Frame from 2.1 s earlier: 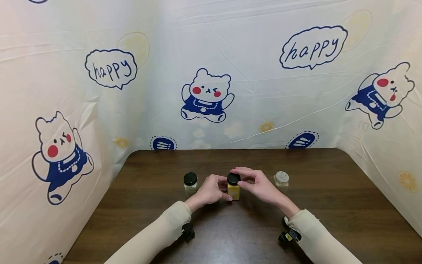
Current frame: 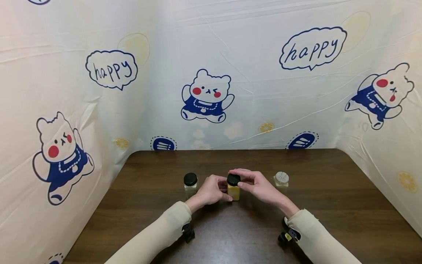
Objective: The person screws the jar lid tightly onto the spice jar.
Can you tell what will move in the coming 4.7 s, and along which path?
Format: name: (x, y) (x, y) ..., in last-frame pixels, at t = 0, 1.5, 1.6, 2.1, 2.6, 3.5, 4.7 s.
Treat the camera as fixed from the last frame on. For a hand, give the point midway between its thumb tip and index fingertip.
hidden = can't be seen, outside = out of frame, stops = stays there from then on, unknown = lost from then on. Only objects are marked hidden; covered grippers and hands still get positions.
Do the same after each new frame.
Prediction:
left hand: (228, 193) (228, 193) (228, 194) (228, 193) (228, 193) (228, 180) (249, 186)
right hand: (227, 179) (226, 179) (227, 179) (230, 178) (238, 184) (248, 190) (250, 193)

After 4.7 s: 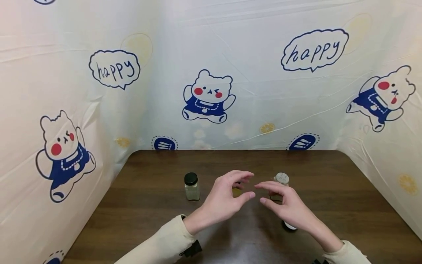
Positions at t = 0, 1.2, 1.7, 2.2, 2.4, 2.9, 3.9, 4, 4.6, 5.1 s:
left hand: (249, 186) (262, 199) (265, 201) (265, 201) (266, 199) (267, 197) (268, 188) (268, 188) (272, 189) (273, 190)
right hand: (251, 194) (262, 200) (267, 204) (272, 207) (274, 208) (277, 210) (278, 216) (278, 217) (281, 222) (281, 224)

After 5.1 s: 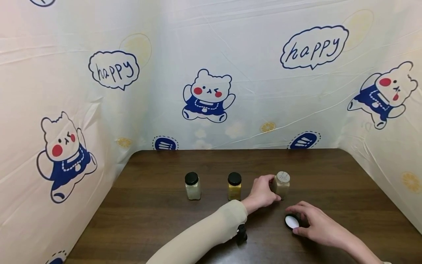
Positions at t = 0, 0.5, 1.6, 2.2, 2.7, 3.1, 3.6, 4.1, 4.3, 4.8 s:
black lid with white liner: (292, 221) (293, 222) (293, 223) (292, 223) (292, 223) (293, 223) (295, 220) (296, 217) (297, 216) (298, 212)
right hand: (282, 223) (285, 223) (284, 224) (284, 224) (284, 225) (284, 224) (287, 222) (288, 219) (289, 218) (289, 214)

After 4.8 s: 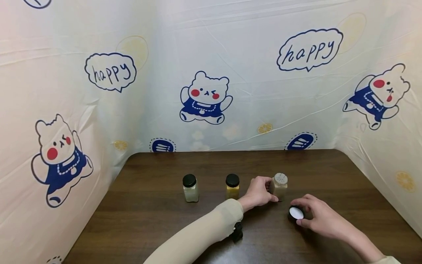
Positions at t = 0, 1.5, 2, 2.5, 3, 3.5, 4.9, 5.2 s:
black lid with white liner: (296, 213) (299, 197) (297, 193) (296, 190) (294, 188) (294, 186) (285, 178) (284, 177)
right hand: (287, 215) (290, 199) (288, 193) (286, 190) (285, 187) (284, 185) (277, 177) (276, 177)

